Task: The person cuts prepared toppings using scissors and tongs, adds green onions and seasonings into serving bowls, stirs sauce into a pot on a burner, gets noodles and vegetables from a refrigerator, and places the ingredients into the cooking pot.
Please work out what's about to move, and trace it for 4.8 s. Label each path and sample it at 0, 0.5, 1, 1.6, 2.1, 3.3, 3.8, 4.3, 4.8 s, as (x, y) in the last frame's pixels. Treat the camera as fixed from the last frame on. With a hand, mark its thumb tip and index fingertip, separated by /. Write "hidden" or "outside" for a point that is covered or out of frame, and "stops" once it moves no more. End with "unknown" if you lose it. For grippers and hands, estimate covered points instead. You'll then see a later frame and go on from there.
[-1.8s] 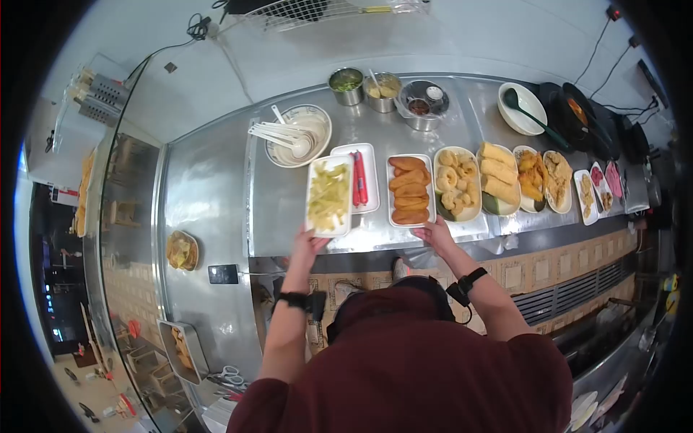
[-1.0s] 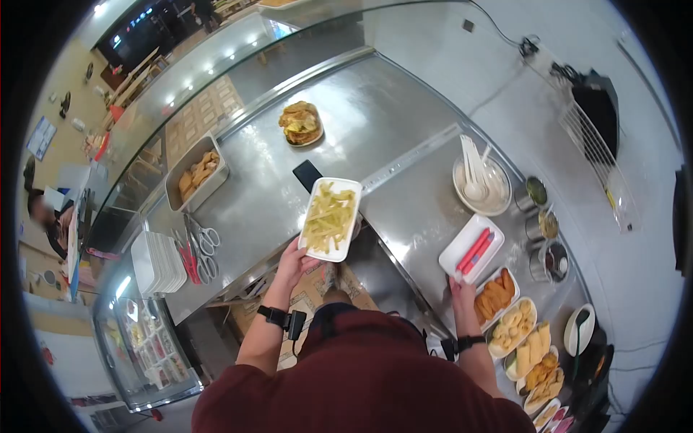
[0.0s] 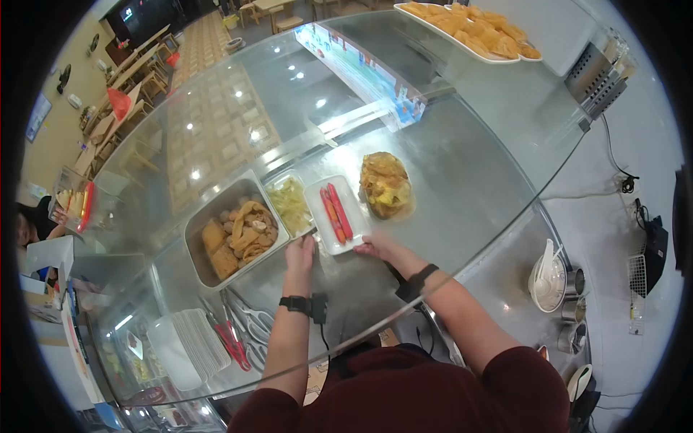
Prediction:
white tray with two red sausages: (336, 213) (335, 181) stops
plate of fried eggs: (386, 186) (386, 186) (374, 165) stops
white tray of orange-brown fried pieces: (534, 366) (534, 366) (534, 366) (534, 366) (530, 369) (438, 219) (441, 233) stops
cream plate of pale fried rings: (541, 387) (541, 387) (541, 387) (541, 387) (541, 389) (478, 226) (480, 238) stops
left hand: (297, 236)/(298, 230) (341, 207)/(343, 210) (331, 230)/(338, 227) (476, 313)/(475, 308) (512, 377)/(515, 366) (419, 249)/(409, 233) (413, 333)/(417, 339) (365, 400)/(361, 394) (355, 388)/(353, 386)
right hand: (362, 238)/(358, 234) (378, 215)/(377, 210) (392, 186)/(393, 177) (506, 380)/(500, 381) (521, 407)/(527, 404) (484, 253)/(484, 245) (456, 372)/(456, 378) (435, 350)/(436, 349) (458, 308)/(466, 304)

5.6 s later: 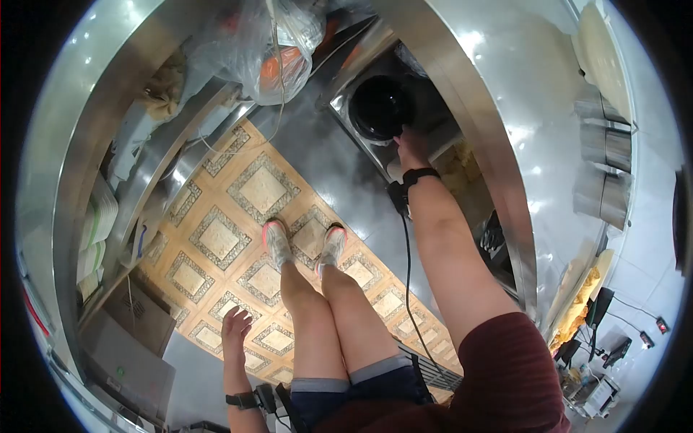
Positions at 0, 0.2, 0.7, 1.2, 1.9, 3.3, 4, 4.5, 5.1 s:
right hand: (403, 124)/(405, 125) (405, 132)/(405, 134) outside unknown

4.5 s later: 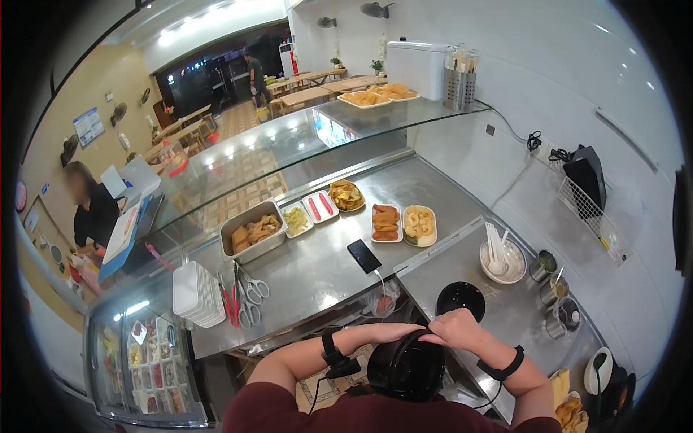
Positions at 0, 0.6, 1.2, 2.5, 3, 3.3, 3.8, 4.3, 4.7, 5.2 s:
stack of black bowls: (405, 365) (424, 375) (474, 339) (423, 332) hidden hidden hidden hidden hidden hidden
glossy black bowl: (460, 302) (460, 302) (460, 302) (460, 302) (460, 302) (460, 302) (493, 306) (522, 307) stops
glossy black bowl: hidden hidden (404, 374) (506, 342) (506, 342) (506, 342) (512, 345) (540, 348) stops
left hand: (420, 331)/(430, 336) (428, 321)/(443, 347) (414, 322)/(425, 342) (291, 378)/(291, 381) (324, 362)/(325, 363) (378, 327)/(377, 327) (472, 306)/(466, 303) (506, 267)/(504, 273) (541, 262)/(536, 267) (536, 268)/(532, 269)
right hand: (424, 340)/(443, 332) (441, 349)/(461, 343) (494, 339)/(484, 341) (424, 344)/(424, 345) (408, 375)/(411, 383) (462, 387)/(462, 390) (530, 360)/(537, 356) (551, 372)/(554, 372) (554, 370)/(556, 369) (541, 287)/(553, 284)

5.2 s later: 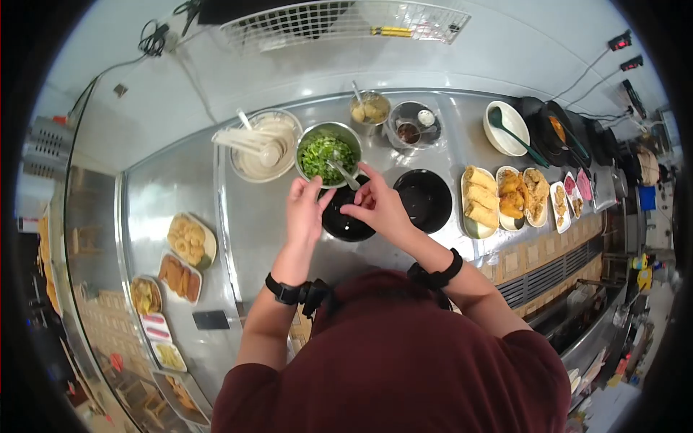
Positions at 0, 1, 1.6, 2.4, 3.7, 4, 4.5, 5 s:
steel cup of chopped green onions: (328, 155) (331, 218) (296, 221) (327, 226) (296, 216) (282, 202) stops
small metal spoon: (343, 173) (353, 217) (367, 206) (349, 230) (313, 218) hidden hidden hidden
steel cup of minced garlic: (369, 111) (369, 111) (369, 111) (369, 111) (369, 111) (369, 111) (364, 110) (358, 151)
left hand: (317, 179)/(313, 186) (319, 241)/(315, 248) (285, 243)/(282, 251) (311, 248)/(304, 255) (285, 233)/(284, 239) (275, 198)/(265, 198) (360, 119)/(357, 121) (337, 165)/(334, 165)
right hand: (350, 207)/(363, 172) (379, 210)/(369, 210) (398, 209)/(388, 206) (372, 231)/(364, 226) (335, 232)/(324, 211) (380, 218)/(373, 198) (438, 208)/(435, 194) (407, 152)/(414, 134)

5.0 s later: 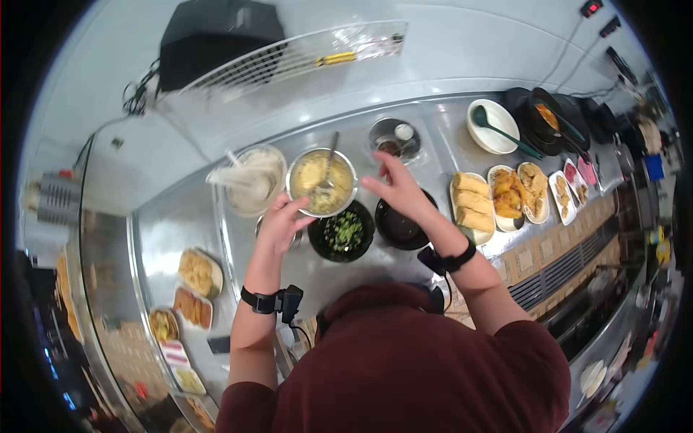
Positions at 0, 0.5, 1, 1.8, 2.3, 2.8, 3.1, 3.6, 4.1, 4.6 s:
steel cup of minced garlic: (322, 182) (305, 250) (306, 257) (298, 267) (291, 282) (301, 287) (303, 281) (292, 280) (298, 279) (288, 271)
long metal spoon: (329, 166) (321, 248) (321, 257) (344, 236) (339, 247) (321, 271) (322, 274) (355, 231) (312, 276) (303, 262)
left hand: (304, 197)/(303, 198) (295, 269)/(291, 272) (295, 276)/(289, 281) (290, 285)/(285, 290) (288, 300)/(286, 303) (298, 302)/(294, 301) (293, 296)/(288, 298) (286, 300)/(286, 295) (292, 298)/(290, 295) (287, 292)/(288, 284)
right hand: (370, 175)/(376, 155) (338, 259)/(332, 252) (337, 276)/(330, 271) (389, 234)/(374, 236) (364, 251)/(356, 252) (332, 282)/(332, 278) (331, 276)/(327, 278) (381, 238)/(372, 237) (330, 273)/(321, 269) (370, 276)/(364, 269)

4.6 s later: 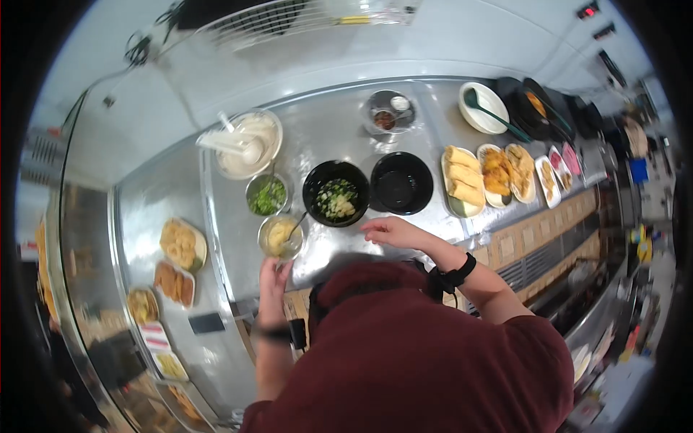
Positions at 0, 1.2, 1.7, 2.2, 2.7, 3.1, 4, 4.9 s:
steel pot of dark chili sauce: hidden hidden hidden hidden hidden hidden (615, 264) (606, 279)
left hand: (277, 259)/(278, 251) (545, 273)/(541, 277) (597, 246)/(595, 246) (606, 256)/(605, 257) (605, 270)/(603, 271) (600, 272)/(598, 274) (619, 256)/(617, 256) (609, 286)/(607, 286)
right hand: (368, 237)/(361, 231) (498, 341)/(500, 337) (558, 323)/(554, 324) (591, 300)/(588, 300) (605, 291)/(602, 291) (609, 278)/(606, 277) (619, 270)/(618, 274) (619, 268)/(620, 272)

